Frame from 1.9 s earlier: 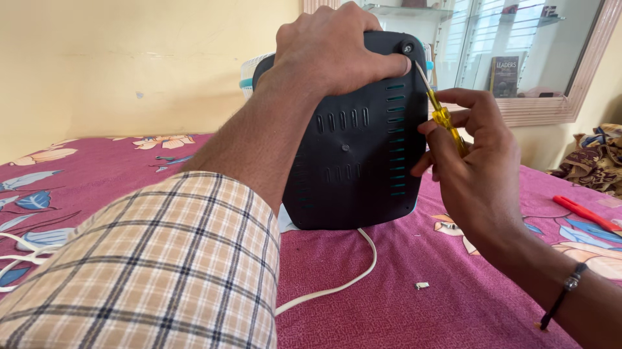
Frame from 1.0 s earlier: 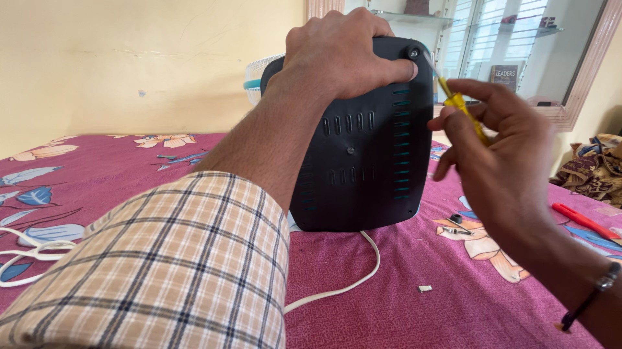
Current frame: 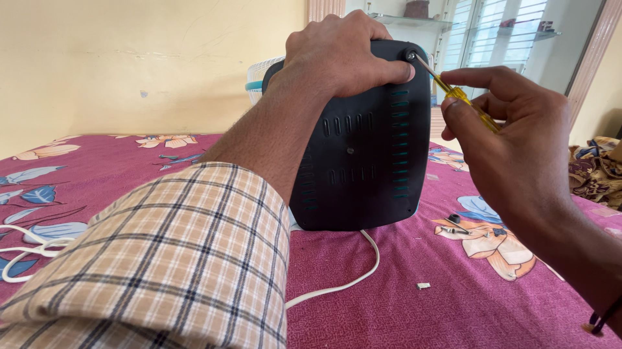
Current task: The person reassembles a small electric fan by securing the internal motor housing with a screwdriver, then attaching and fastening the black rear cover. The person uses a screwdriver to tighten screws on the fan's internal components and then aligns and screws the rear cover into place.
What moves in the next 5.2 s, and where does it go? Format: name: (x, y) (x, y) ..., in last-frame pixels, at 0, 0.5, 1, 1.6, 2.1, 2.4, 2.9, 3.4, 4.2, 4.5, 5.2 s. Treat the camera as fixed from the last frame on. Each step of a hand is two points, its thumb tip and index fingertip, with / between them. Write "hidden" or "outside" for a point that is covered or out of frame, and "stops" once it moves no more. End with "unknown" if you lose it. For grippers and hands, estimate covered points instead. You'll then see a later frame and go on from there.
yellow-handled screwdriver: (455, 95) (454, 92) (454, 79) (438, 70) (437, 72) (463, 89) (489, 54) (470, 73) (463, 78) stops
left hand: (406, 79)/(383, 43) (406, 81)/(382, 46) (411, 79)/(386, 37) (404, 74)/(389, 35) (409, 70)/(406, 46) stops
right hand: (450, 107)/(448, 81) (448, 104)/(445, 77) (456, 87)/(450, 72) (451, 78)/(443, 74) (454, 67)/(470, 72) (476, 74)/(465, 84) (485, 68)/(485, 35) (470, 79)/(474, 63) (461, 86)/(458, 67) stops

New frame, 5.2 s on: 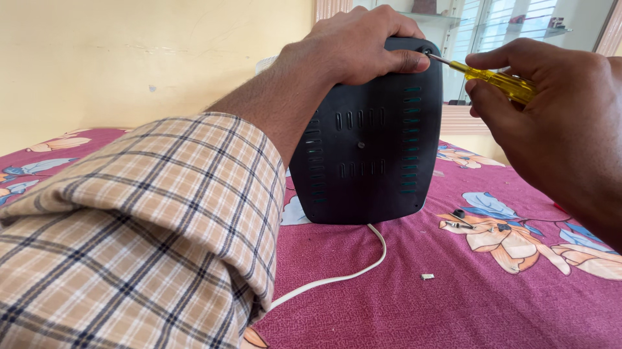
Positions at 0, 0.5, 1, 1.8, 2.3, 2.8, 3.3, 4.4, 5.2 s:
yellow-handled screwdriver: (477, 75) (462, 66) (469, 86) (506, 56) (485, 69) (485, 66) (454, 63) (482, 71) (477, 70)
left hand: (425, 69)/(419, 43) (425, 67)/(418, 46) (424, 69)/(418, 44) (428, 66)/(414, 46) (427, 67)/(413, 44) (428, 68)/(413, 45) (425, 71)/(415, 47) (417, 81)/(414, 48) (412, 85)/(409, 45)
right hand: (473, 83)/(474, 61) (471, 72)/(472, 61) (480, 74)/(477, 84) (501, 62)/(494, 43) (481, 78)/(477, 62) (482, 74)/(478, 60) (481, 76)/(482, 72) (475, 81)/(470, 63) (472, 78)/(468, 62)

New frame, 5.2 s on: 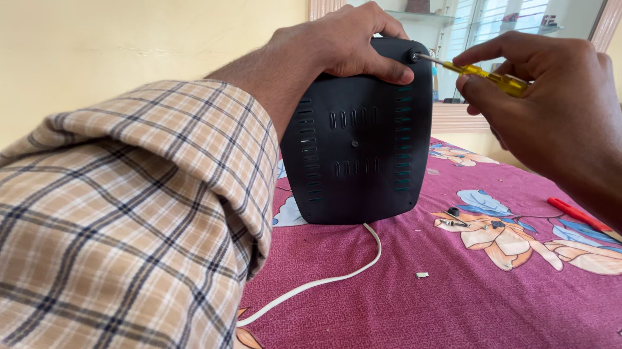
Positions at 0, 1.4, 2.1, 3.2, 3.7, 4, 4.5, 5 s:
yellow-handled screwdriver: (471, 72) (451, 84) (468, 73) (465, 77) (456, 76) (452, 79) (476, 65) (470, 71)
left hand: (408, 87)/(405, 48) (415, 81)/(407, 51) (417, 80)/(404, 51) (416, 82)/(402, 49) (418, 79)/(406, 48) stops
right hand: (467, 80)/(463, 65) (468, 75)/(486, 82) (471, 81)/(470, 64) (467, 82)/(462, 67) (473, 69)/(458, 73) (482, 97)/(499, 82) (488, 70)/(489, 53) (472, 77)/(475, 62)

